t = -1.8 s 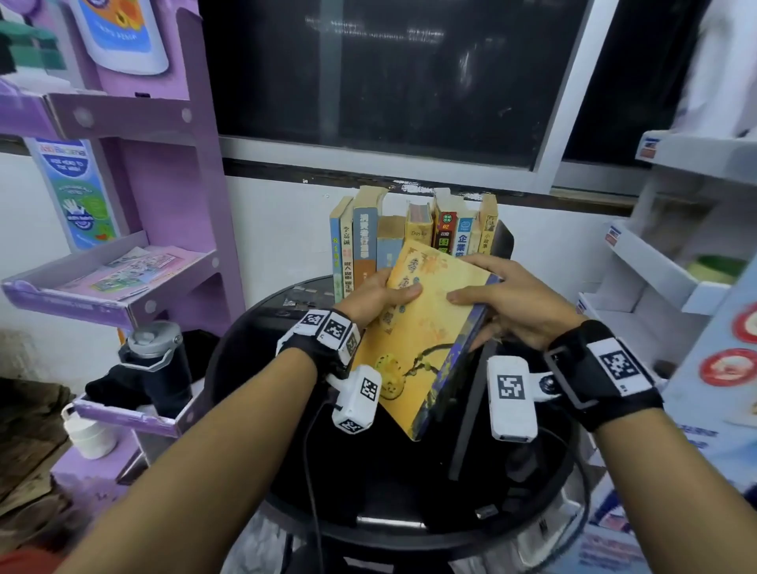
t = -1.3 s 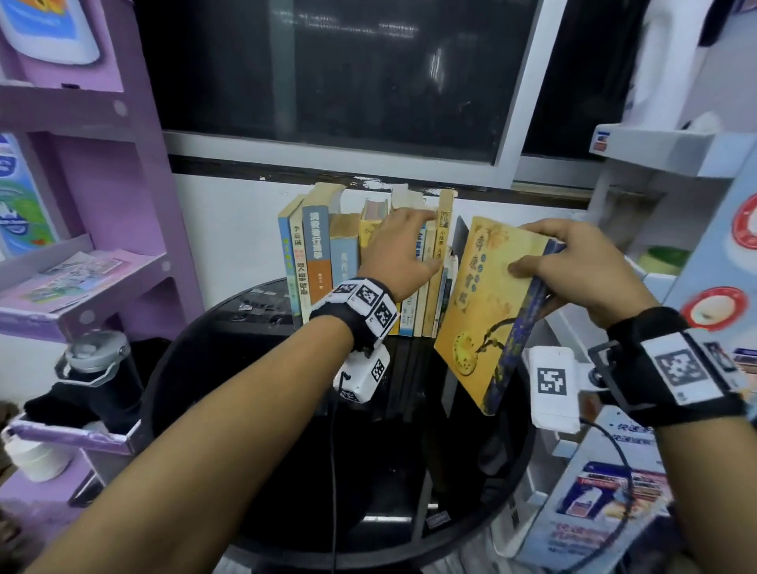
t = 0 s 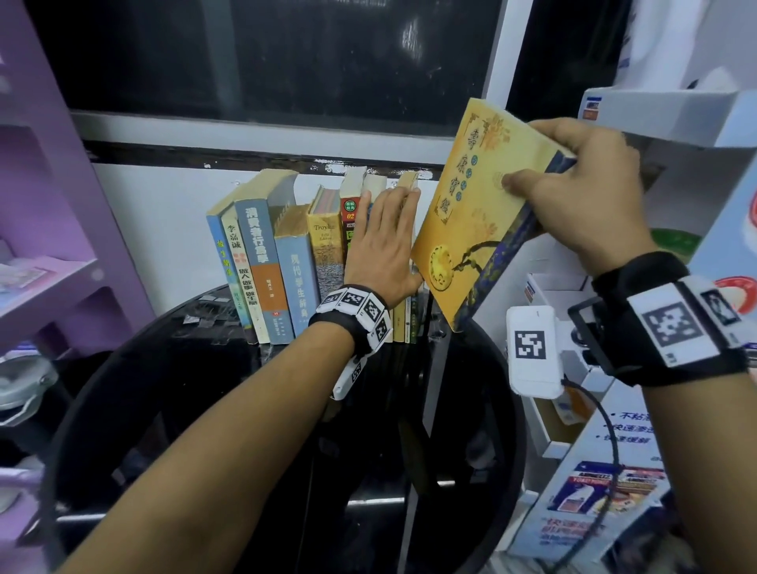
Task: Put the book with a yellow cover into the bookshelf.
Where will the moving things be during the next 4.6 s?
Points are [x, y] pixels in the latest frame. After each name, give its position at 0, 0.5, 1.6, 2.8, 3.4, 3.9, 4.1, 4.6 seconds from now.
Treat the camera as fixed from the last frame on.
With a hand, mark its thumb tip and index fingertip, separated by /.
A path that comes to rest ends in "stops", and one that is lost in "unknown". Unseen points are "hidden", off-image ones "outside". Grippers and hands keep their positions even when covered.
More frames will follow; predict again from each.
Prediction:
yellow book with dark blue spine: [485, 213] [460, 194] [433, 234] [475, 159] [479, 166] [446, 205] [436, 226] [427, 252]
left hand: [436, 265]/[409, 193] [426, 278]/[410, 194] [421, 275]/[409, 197] [418, 273]/[407, 197] [420, 274]/[406, 194] [420, 274]/[406, 194] [420, 276]/[406, 194] [419, 269]/[400, 186]
right hand: [508, 171]/[513, 129] [483, 164]/[487, 131] [438, 209]/[442, 172] [503, 108]/[516, 54] [509, 127]/[531, 80] [468, 178]/[481, 133] [453, 199]/[460, 159] [436, 225]/[433, 194]

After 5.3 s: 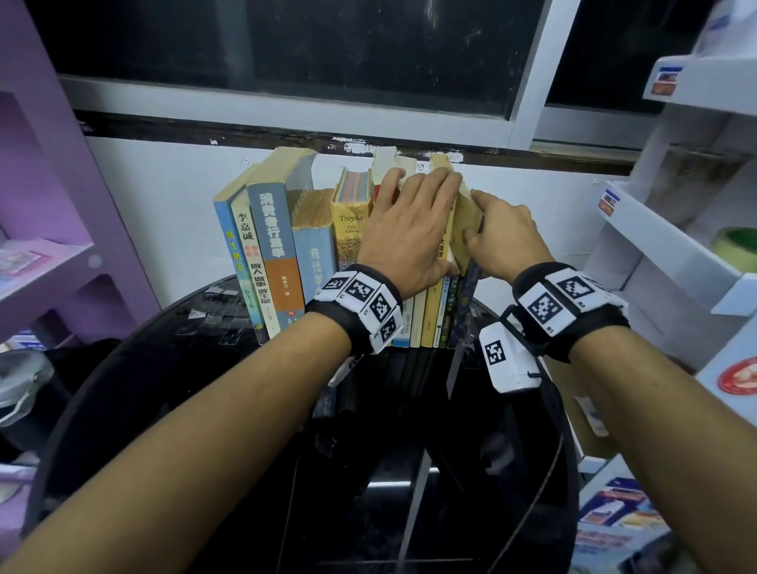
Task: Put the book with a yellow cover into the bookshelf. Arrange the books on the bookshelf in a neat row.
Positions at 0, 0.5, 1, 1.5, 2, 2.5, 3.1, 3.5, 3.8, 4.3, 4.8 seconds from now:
yellow book with dark blue spine: [466, 260] [464, 266] [472, 260] [470, 264] [473, 265] [482, 265] [472, 266] [474, 267] [474, 265] [460, 247] [460, 247]
row of assorted books: [349, 254] [348, 255] [358, 269] [351, 264] [358, 265] [368, 264] [364, 264] [365, 263] [363, 264] [367, 251] [367, 251]
left hand: [459, 271]/[448, 179] [456, 271]/[452, 179] [396, 216]/[376, 135] [278, 249]/[207, 175] [272, 250]/[254, 201] [285, 248]/[269, 219] [275, 250]/[261, 214] [276, 251]/[259, 213] [273, 256]/[254, 208] [242, 220]/[227, 157] [261, 181]/[271, 138]
right hand: [469, 230]/[464, 210] [456, 230]/[449, 210] [456, 261]/[474, 200] [465, 280]/[475, 216] [468, 279]/[470, 239] [474, 280]/[474, 242] [462, 282]/[462, 237] [463, 282]/[465, 235] [466, 290]/[468, 250] [412, 266]/[409, 232] [280, 340]/[247, 289]

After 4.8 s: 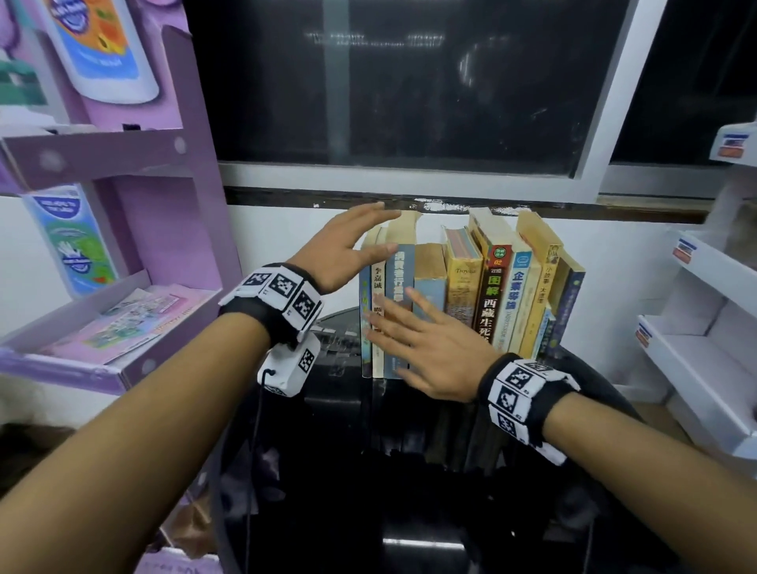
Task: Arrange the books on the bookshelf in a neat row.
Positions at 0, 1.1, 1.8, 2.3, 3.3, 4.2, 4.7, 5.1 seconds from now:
left hand: [393, 244]/[398, 211] [404, 272]/[409, 229] [401, 268]/[405, 227] [403, 269]/[405, 227] [452, 272]/[453, 238] [503, 248]/[502, 208] [509, 267]/[510, 227] [505, 266]/[509, 229]
right hand: [396, 370]/[369, 326] [385, 371]/[357, 335] [386, 363]/[358, 328] [398, 370]/[368, 336] [427, 366]/[401, 325] [469, 362]/[443, 323] [472, 356]/[447, 319] [471, 354]/[445, 318]

